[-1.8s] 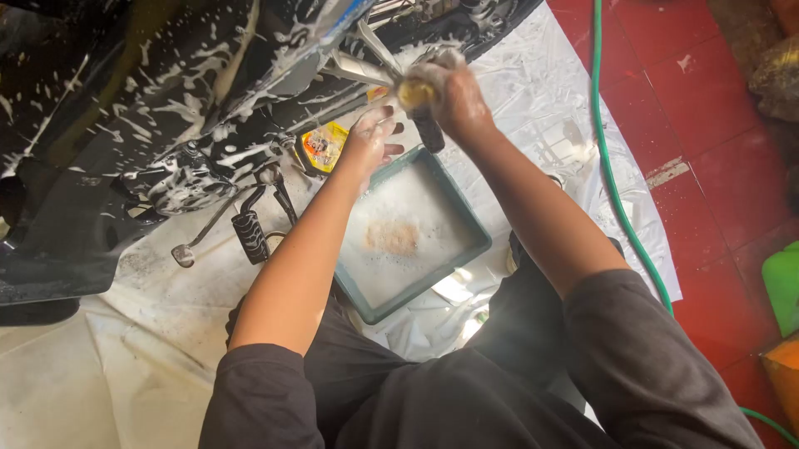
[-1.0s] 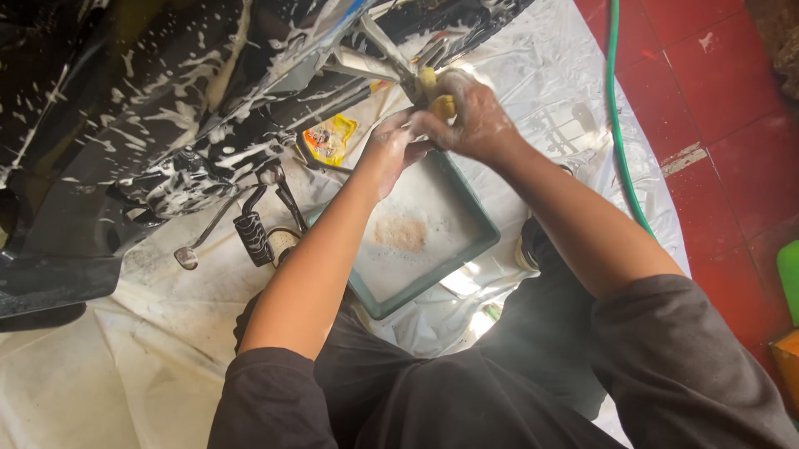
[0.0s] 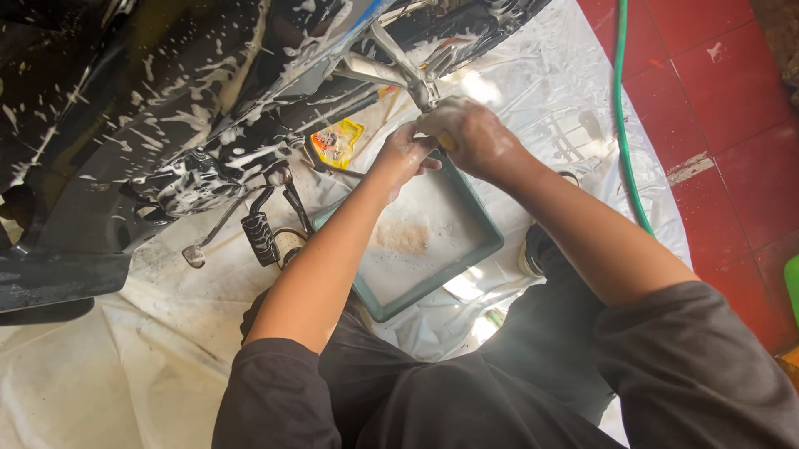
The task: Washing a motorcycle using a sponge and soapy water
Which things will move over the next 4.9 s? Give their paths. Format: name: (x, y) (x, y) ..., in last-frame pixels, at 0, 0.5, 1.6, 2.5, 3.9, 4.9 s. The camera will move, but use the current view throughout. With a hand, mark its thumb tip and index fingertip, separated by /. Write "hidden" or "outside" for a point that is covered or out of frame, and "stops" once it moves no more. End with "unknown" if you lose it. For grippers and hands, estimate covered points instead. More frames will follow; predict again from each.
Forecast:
yellow sponge: (441, 128) (451, 127) (447, 109) (447, 130) (464, 114) (459, 126)
left hand: (436, 143)/(432, 130) (436, 147)/(431, 127) (431, 148)/(429, 130) (438, 159)/(435, 155) (437, 130)/(436, 101) (421, 137)/(421, 128)
right hand: (441, 135)/(425, 131) (456, 134)/(456, 130) (442, 115)/(440, 104) (443, 130)/(449, 124) (443, 132)/(442, 113) (446, 137)/(441, 115)

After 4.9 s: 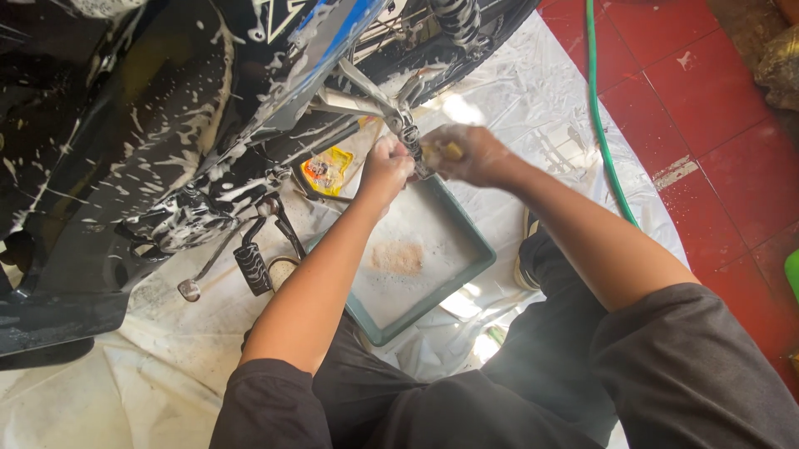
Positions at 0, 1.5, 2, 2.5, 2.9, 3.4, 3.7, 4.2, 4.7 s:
yellow sponge: (442, 151) (420, 97) (422, 119) (426, 117) (426, 113) (428, 114) (428, 133) (416, 123) (425, 129)
black folding passenger footpeg: (416, 150) (421, 152) (418, 155) (417, 152) (418, 150) (415, 152) (419, 167) (425, 156) (418, 156)
left hand: (408, 163)/(407, 155) (373, 113)/(394, 112) (376, 114)/(418, 128) (381, 117)/(404, 120) (382, 113)/(398, 123) (413, 139)/(414, 143) (407, 146)/(415, 148) (426, 169)/(416, 146) (405, 151)/(414, 147)
right hand: (431, 162)/(424, 141) (420, 100)/(410, 93) (432, 121)/(419, 120) (423, 126)/(410, 124) (422, 117)/(416, 118) (411, 122)/(414, 109) (420, 144)/(415, 128) (419, 150)/(413, 143) (428, 142)/(424, 125)

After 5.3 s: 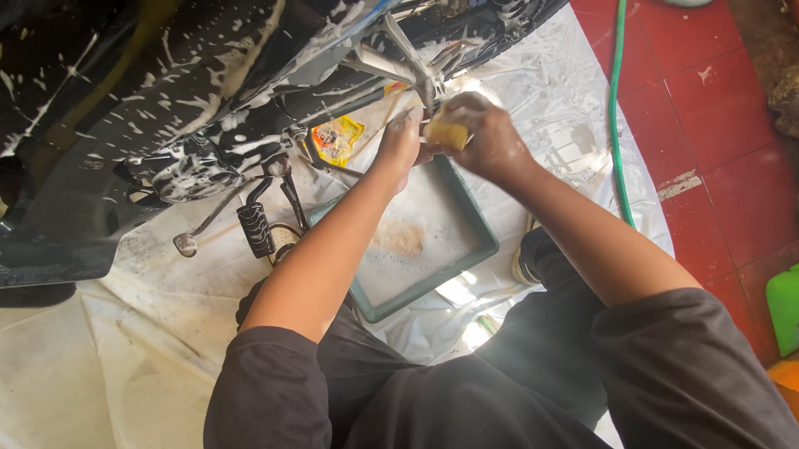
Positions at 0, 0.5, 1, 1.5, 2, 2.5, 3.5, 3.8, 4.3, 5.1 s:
yellow sponge: (446, 133) (464, 105) (446, 142) (468, 109) (464, 140) (459, 120) (465, 136) (458, 140) (455, 123) (427, 175)
black folding passenger footpeg: (444, 131) (445, 133) (447, 133) (448, 132) (443, 126) (445, 138) (442, 133) (440, 131) (436, 120) (442, 109)
left hand: (417, 112)/(433, 115) (423, 113)/(439, 117) (416, 102)/(442, 111) (416, 102)/(441, 112) (416, 100)/(441, 107) (431, 134)/(435, 122) (435, 129)/(430, 123) (432, 124)/(425, 119) (424, 121)/(420, 118) (404, 135)/(408, 156)
right hand: (437, 146)/(437, 123) (456, 113)/(460, 98) (436, 140)/(432, 127) (459, 106)/(462, 99) (448, 136)/(456, 126) (455, 126)/(455, 100) (470, 143)/(457, 128) (463, 151)/(460, 125) (460, 134)/(457, 107) (426, 190)/(429, 165)

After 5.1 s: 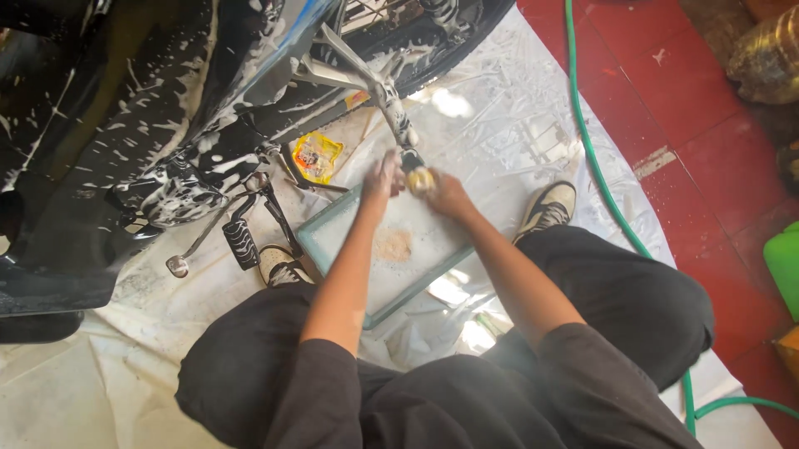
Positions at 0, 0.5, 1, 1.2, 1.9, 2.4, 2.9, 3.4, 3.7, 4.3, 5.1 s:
yellow sponge: (421, 182) (418, 240) (421, 254) (423, 212) (479, 79) (438, 112) (455, 121) (451, 118) (447, 120) (444, 121) (429, 101)
left hand: (393, 146)/(400, 166) (402, 258)/(393, 254) (387, 237)/(386, 247) (370, 184)/(367, 179) (402, 181)/(402, 150) (409, 184)/(421, 146) (412, 165)/(413, 146) (415, 170)/(410, 123) (416, 174)/(419, 116) (417, 185)/(423, 120) (411, 173)/(412, 164)
right hand: (422, 197)/(422, 173) (422, 247)/(425, 235) (424, 260)/(430, 249) (421, 207)/(427, 210) (475, 100)/(475, 66) (431, 140)/(436, 102) (459, 119)/(450, 120) (448, 115)/(443, 127) (443, 117)/(444, 127) (435, 106)/(443, 122) (426, 120)/(426, 97)

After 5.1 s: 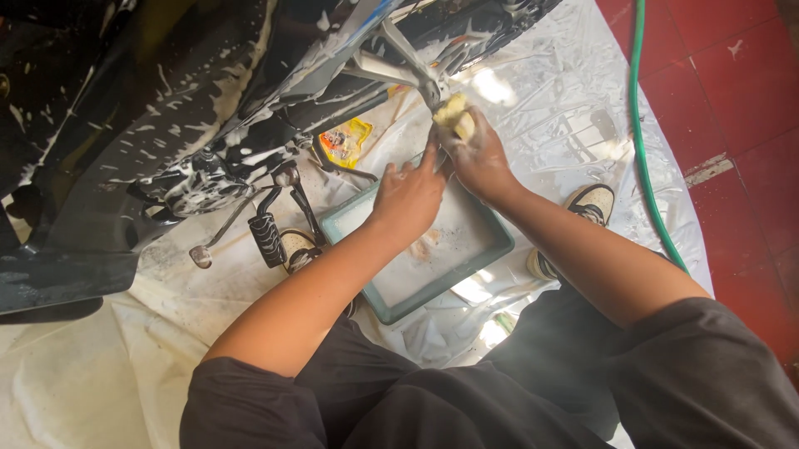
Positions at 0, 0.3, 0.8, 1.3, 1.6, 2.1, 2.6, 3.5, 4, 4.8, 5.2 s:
yellow sponge: (454, 117) (456, 119) (462, 108) (448, 114) (451, 119) (462, 126) (449, 149) (456, 158) (475, 140) (466, 170) (480, 158)
left hand: (428, 188)/(431, 178) (428, 198)/(445, 156) (430, 200)/(450, 155) (427, 199)/(454, 152) (428, 202)/(453, 151) (428, 198)/(450, 157) (427, 202)/(445, 168) (429, 179)/(428, 174) (430, 185)/(441, 151) (429, 184)/(442, 144) (434, 186)/(449, 141)
right hand: (450, 137)/(452, 113) (446, 134)/(456, 120) (457, 114)/(463, 94) (467, 124)/(452, 109) (467, 125)/(453, 114) (459, 125)/(458, 121) (445, 163)/(437, 150) (460, 160)/(457, 151) (466, 145)/(465, 134) (466, 160)/(468, 165) (477, 148)/(479, 153)

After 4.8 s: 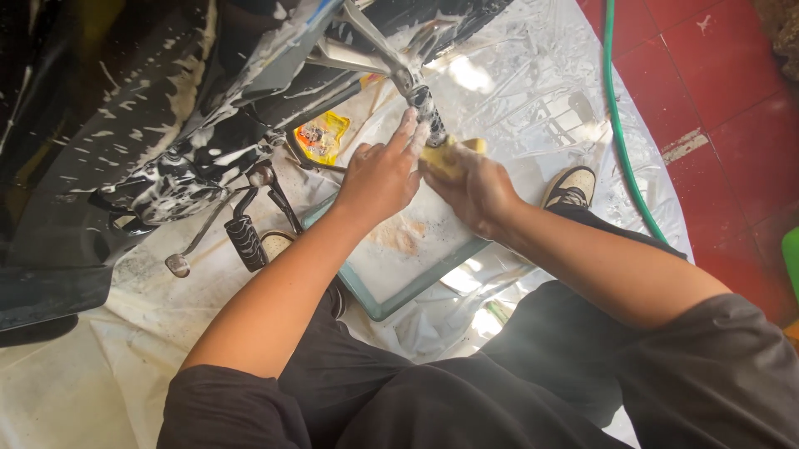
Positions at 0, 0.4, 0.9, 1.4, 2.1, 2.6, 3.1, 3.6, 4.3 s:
yellow sponge: (449, 156) (462, 142) (460, 135) (496, 71) (429, 88) (451, 64) (472, 64) (422, 206) (436, 249)
black folding passenger footpeg: (428, 118) (428, 118) (427, 113) (448, 70) (435, 71) (427, 71) (438, 74) (433, 144) (433, 144)
left hand: (412, 172)/(423, 130) (418, 174)/(430, 127) (417, 167)/(426, 152) (415, 170)/(422, 147) (411, 172)/(424, 136) (410, 167)/(423, 128) (416, 171)/(430, 135) (404, 232)/(410, 213) (406, 274)/(404, 259)
right hand: (448, 145)/(451, 150) (458, 131)/(461, 137) (467, 118)/(465, 126) (497, 65)/(487, 60) (423, 92)/(432, 84) (467, 74)/(465, 29) (475, 79)/(478, 51) (417, 220)/(424, 207) (436, 268)/(436, 250)

